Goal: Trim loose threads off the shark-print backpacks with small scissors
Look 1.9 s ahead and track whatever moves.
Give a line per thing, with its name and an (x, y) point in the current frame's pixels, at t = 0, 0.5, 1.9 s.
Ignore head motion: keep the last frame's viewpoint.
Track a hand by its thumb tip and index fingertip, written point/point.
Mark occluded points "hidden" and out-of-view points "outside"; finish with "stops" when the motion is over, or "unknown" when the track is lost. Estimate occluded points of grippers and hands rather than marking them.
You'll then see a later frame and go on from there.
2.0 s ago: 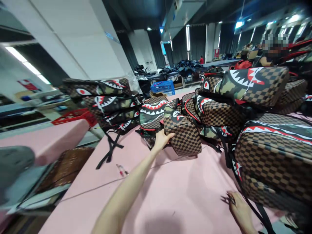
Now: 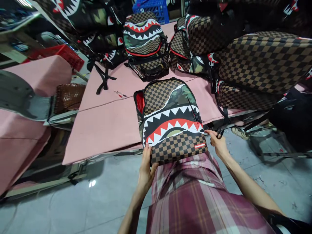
checkered shark-print backpack: (172, 122) (169, 126) (171, 132)
small black thread scissors: (219, 135) (210, 130) (206, 104)
left hand: (155, 160)/(149, 147) (158, 167)/(151, 154) (192, 98)/(190, 99)
right hand: (210, 133)/(206, 132) (200, 131)/(199, 127) (205, 105)/(205, 104)

